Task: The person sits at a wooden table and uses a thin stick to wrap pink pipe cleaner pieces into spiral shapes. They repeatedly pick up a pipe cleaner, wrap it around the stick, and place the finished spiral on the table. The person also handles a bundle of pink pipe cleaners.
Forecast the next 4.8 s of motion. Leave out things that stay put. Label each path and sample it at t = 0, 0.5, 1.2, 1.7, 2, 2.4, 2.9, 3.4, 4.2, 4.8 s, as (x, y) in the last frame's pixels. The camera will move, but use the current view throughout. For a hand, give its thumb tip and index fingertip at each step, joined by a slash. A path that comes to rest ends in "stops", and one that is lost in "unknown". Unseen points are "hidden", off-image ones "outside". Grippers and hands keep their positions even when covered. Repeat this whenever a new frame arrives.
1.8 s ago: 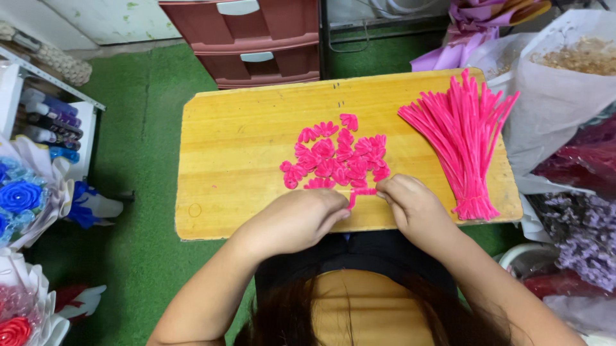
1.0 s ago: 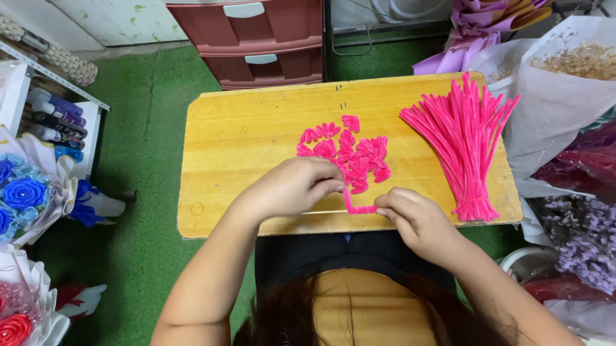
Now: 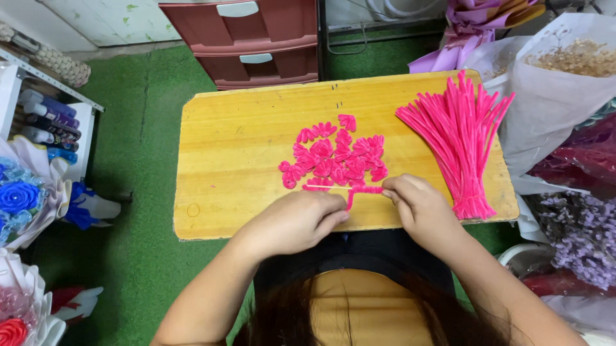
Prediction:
thin wooden stick: (354, 189) (353, 189) (353, 187) (347, 189) (354, 180) (351, 181) (342, 200) (347, 199) (352, 189) (349, 195)
pink pipe cleaner: (361, 190) (360, 189) (361, 187) (355, 189) (359, 180) (356, 181) (344, 200) (352, 199) (355, 189) (350, 195)
left hand: (344, 217)/(342, 221) (342, 206)/(344, 215) (340, 214)/(344, 217) (335, 186)/(338, 194) (333, 192)/(336, 198) (334, 184)/(339, 190) (322, 182)/(325, 188) (324, 199)/(323, 198) (333, 205)/(336, 210) (322, 183)/(326, 180)
right hand: (387, 189)/(379, 189) (387, 190)/(380, 190) (389, 189)/(381, 187) (380, 189)/(372, 188) (384, 182)/(376, 181) (385, 184)/(375, 184) (375, 197)/(366, 199) (384, 198)/(373, 198) (381, 194)/(378, 191) (381, 199)/(373, 200)

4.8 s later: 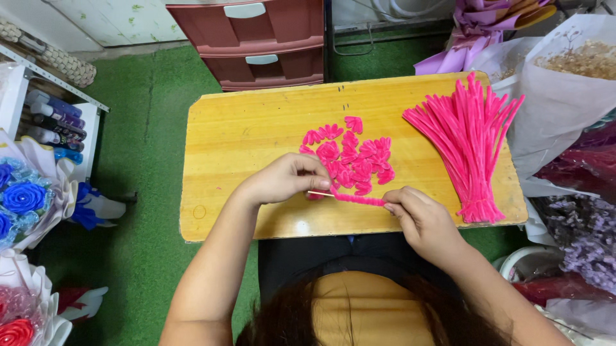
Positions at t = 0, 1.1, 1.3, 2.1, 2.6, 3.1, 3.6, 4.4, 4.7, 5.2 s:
thin wooden stick: (356, 199) (365, 190) (366, 188) (359, 197) (360, 193) (364, 186) (356, 202) (361, 189) (362, 192) (358, 197)
pink pipe cleaner: (357, 199) (365, 190) (364, 188) (361, 197) (359, 192) (358, 183) (353, 201) (356, 187) (359, 191) (357, 197)
left hand: (329, 186)/(333, 183) (337, 195)/(340, 194) (338, 201)/(336, 201) (330, 191)/(328, 190) (332, 183)/(334, 183) (329, 186)/(323, 186) (330, 192)/(328, 187) (328, 189)/(326, 185) (332, 193)/(330, 186) (327, 184)/(325, 170)
right hand: (389, 204)/(380, 204) (395, 196)/(392, 195) (393, 194)/(389, 194) (392, 203)/(385, 202) (391, 197)/(384, 197) (389, 190)/(383, 190) (387, 200)/(379, 203) (384, 197)/(379, 200) (386, 201)/(383, 203) (390, 201)/(379, 201)

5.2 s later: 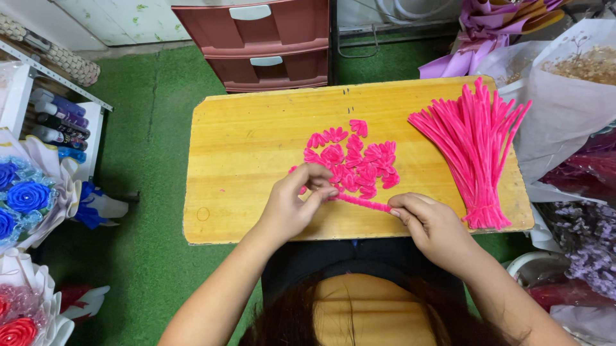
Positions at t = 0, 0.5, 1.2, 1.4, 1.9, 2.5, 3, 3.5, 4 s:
left hand: (333, 189)/(331, 175) (329, 193)/(318, 188) (329, 197)/(330, 196) (326, 195)/(324, 199) (326, 199)/(326, 208) (330, 205)/(328, 192) (326, 198)/(327, 195) (343, 199)/(340, 200) (349, 201)/(349, 203)
right hand: (396, 207)/(385, 207) (393, 211)/(385, 208) (389, 207)/(382, 206) (389, 208)/(383, 206) (385, 209)/(380, 206) (388, 203)/(386, 202) (386, 203)/(384, 202) (368, 213)/(364, 213) (364, 206)/(362, 208)

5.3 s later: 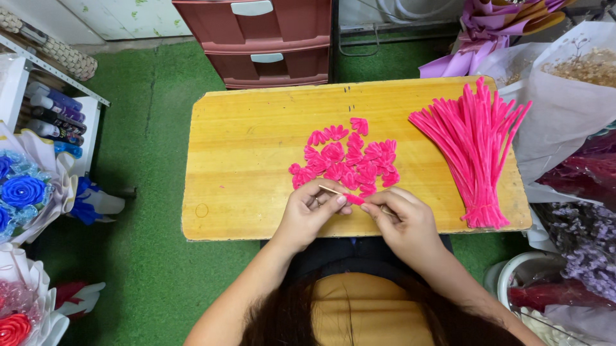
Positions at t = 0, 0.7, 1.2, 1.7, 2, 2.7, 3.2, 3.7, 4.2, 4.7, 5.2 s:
thin wooden stick: (361, 202) (363, 227) (378, 209) (420, 178) (409, 171) (402, 164) stops
pink pipe cleaner: (353, 199) (344, 224) (317, 208) (300, 188) (321, 179) (357, 182) (370, 185) (367, 189) (368, 187) (372, 188) (370, 192)
left hand: (343, 200)/(345, 191) (366, 231)/(366, 222) (336, 208)/(336, 203) (318, 187)/(317, 177) (334, 188)/(311, 164) (356, 190)/(354, 164) (350, 187)/(353, 185) (349, 189)/(351, 186) (352, 191)/(353, 183) (352, 192)/(355, 188) (351, 194)/(352, 192)
right hand: (365, 204)/(363, 203) (370, 231)/(371, 230) (391, 216)/(390, 217) (423, 195)/(427, 189) (410, 185)/(423, 175) (364, 184)/(360, 176) (363, 183)/(357, 178) (356, 193)/(354, 184) (357, 191)/(360, 183) (360, 195)/(363, 186) (357, 199)/(359, 192)

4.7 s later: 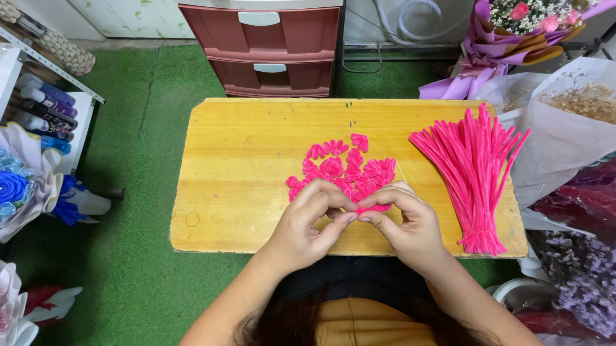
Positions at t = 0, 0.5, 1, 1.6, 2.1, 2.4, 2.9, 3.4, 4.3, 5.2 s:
pink pipe cleaner: (372, 209) (370, 213) (372, 213) (372, 217) (373, 217) (371, 215) (371, 216) (357, 219) (356, 219) (369, 221)
left hand: (352, 212)/(356, 208) (351, 214)/(353, 212) (349, 210)/(352, 210) (349, 217)/(350, 215) (351, 218)/(352, 210) (347, 212)/(349, 208) (348, 215)/(353, 211) (346, 217)/(344, 212) stops
right hand: (359, 215)/(363, 206) (356, 219)/(358, 212) (358, 217)/(357, 211) (359, 218)/(357, 215) (358, 216)/(360, 211) (358, 216)/(360, 209) (356, 219)/(359, 212) (355, 219)/(354, 216) (356, 217)/(356, 218) (354, 223)/(352, 214)

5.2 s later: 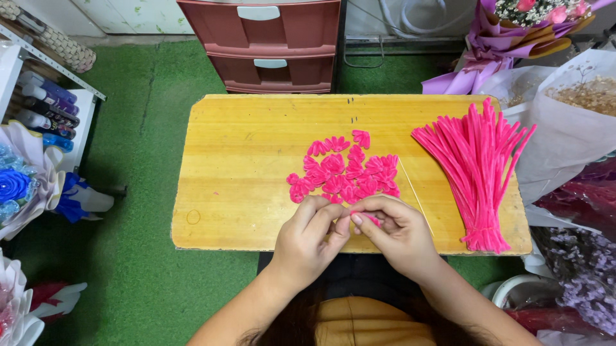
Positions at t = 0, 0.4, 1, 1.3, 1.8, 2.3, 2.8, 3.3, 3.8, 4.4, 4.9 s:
left hand: (347, 218)/(343, 211) (347, 220)/(345, 216) (350, 223)/(349, 214) (346, 223)/(348, 213) (347, 217)/(347, 210) (347, 217)/(353, 207) (342, 219)/(345, 216) (345, 218)/(344, 215) (348, 221)/(350, 216) (349, 221)/(349, 221) (335, 211)/(343, 209)
right hand: (354, 221)/(352, 212) (356, 218)/(355, 217) (359, 222)/(357, 217) (357, 220)/(355, 215) (354, 218)/(353, 212) (361, 214)/(354, 212) (351, 225)/(350, 208) (353, 222)/(352, 212) (355, 223)/(357, 213) (349, 226)/(351, 215) (361, 224)/(367, 207)

